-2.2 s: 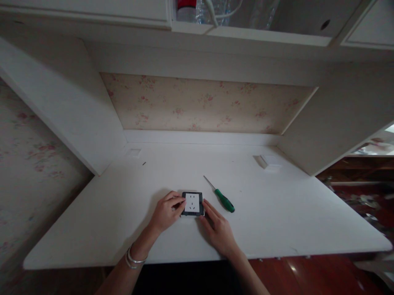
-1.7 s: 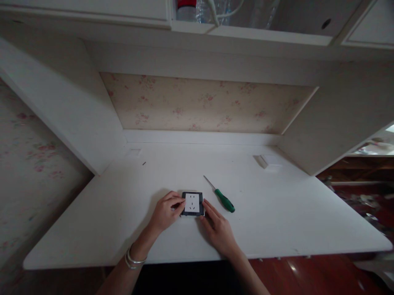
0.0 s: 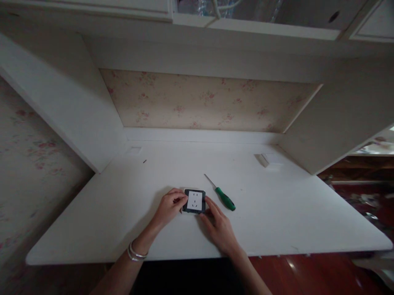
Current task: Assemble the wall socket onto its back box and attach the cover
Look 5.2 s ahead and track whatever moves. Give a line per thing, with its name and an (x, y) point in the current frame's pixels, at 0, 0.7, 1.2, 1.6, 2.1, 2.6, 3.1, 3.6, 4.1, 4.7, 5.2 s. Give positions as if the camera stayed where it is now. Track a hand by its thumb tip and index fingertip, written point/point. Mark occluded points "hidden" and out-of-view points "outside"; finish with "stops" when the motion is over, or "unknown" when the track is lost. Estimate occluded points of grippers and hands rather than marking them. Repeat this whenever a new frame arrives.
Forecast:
white wall socket with dark frame: (195, 201) (195, 201) (197, 199) (197, 200) (198, 200) (204, 195) (197, 194) (198, 195) (199, 193) (204, 190) (200, 197)
white back box: (193, 212) (193, 212) hidden hidden hidden (193, 202) (195, 207) (198, 208) (198, 207) (199, 205) (199, 208)
left hand: (186, 197)/(189, 200) (186, 197)/(188, 198) (188, 196)/(186, 188) (189, 196)/(189, 193) (190, 197)/(192, 193) (188, 198)/(188, 189) (187, 198)/(190, 191) stops
right hand: (204, 215)/(205, 198) (204, 199)/(204, 192) (207, 201)/(208, 188) (207, 200)/(207, 188) (209, 200)/(209, 188) (215, 197)/(214, 186) (207, 193)/(206, 185) (206, 195)/(203, 186) (202, 206)/(201, 186) (207, 205)/(204, 182) (204, 213)/(201, 188)

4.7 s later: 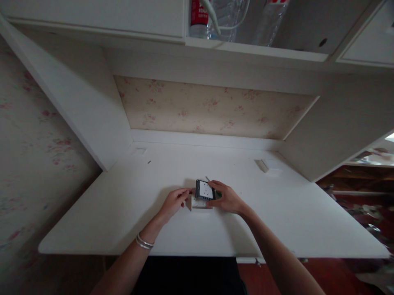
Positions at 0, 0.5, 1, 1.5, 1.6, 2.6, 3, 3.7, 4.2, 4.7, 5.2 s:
white wall socket with dark frame: (206, 190) (202, 197) stops
left hand: (190, 192)/(193, 190) (191, 197)/(194, 192) (191, 199)/(193, 190) (191, 199)/(194, 191) (191, 199)/(194, 191) (194, 195)/(194, 189) (195, 196)/(195, 189) (198, 210)/(197, 188) (197, 210)/(198, 189) (199, 214)/(198, 187) (200, 211)/(199, 189)
right hand: (208, 205)/(206, 183) (205, 213)/(203, 189) (206, 213)/(203, 189) (207, 212)/(204, 189) (207, 212)/(204, 189) (208, 210)/(203, 189) (207, 210)/(203, 190) (207, 209)/(203, 189) (206, 209)/(203, 189) (211, 212)/(209, 195) (212, 211)/(210, 198)

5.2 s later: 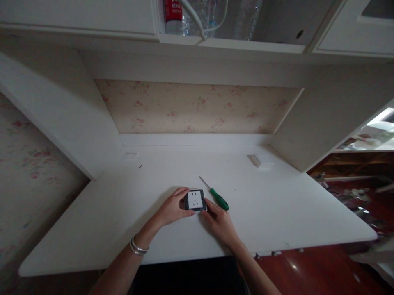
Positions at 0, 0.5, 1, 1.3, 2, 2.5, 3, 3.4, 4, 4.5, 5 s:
small dark screw: (140, 166) (140, 166) (141, 166) (142, 166) (200, 213) (207, 196) (201, 195) (200, 196) (201, 198) stops
left hand: (193, 213)/(192, 190) (193, 215)/(190, 189) (142, 168)/(141, 167) (143, 166)/(143, 168) (201, 216)/(205, 216) (192, 211)/(191, 189) (190, 215)/(189, 188) stops
right hand: (205, 212)/(203, 199) (205, 212)/(205, 198) (215, 207)/(211, 205) (218, 207)/(214, 206) (204, 217)/(201, 214) (211, 197)/(207, 195) (206, 198)/(201, 198) (207, 199)/(199, 197) (204, 198)/(199, 199) stops

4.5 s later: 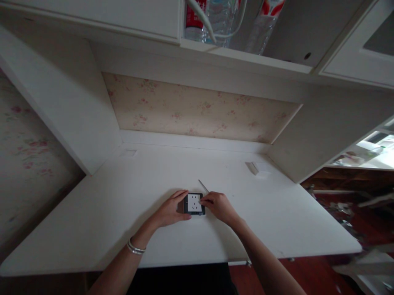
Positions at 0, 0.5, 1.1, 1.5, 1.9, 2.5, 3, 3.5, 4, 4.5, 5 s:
green-handled screwdriver: (205, 187) (205, 187) (205, 187) (205, 187) (205, 187) (215, 204) (219, 200) (177, 217) (163, 220) (163, 221) (161, 225)
right hand: (202, 202)/(200, 204) (204, 202)/(200, 204) (207, 207)/(200, 204) (209, 208)/(200, 204) (209, 209)/(200, 205) (219, 212)/(219, 196) (229, 188)/(230, 182) (204, 183)/(202, 176) (199, 186)/(196, 179) (197, 187)/(193, 178) (186, 194)/(179, 187)

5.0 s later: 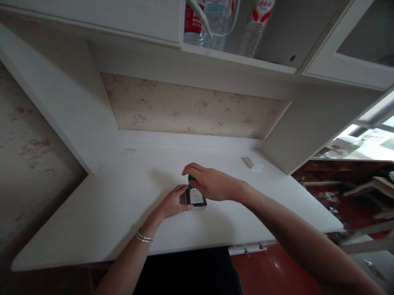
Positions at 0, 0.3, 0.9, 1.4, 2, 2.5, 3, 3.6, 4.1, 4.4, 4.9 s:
right hand: (190, 183)/(184, 177) (188, 180)/(183, 170) (188, 176)/(186, 169) (187, 177)/(187, 168) (187, 176)/(186, 167) (188, 175)/(185, 166) (188, 177)/(187, 168) stops

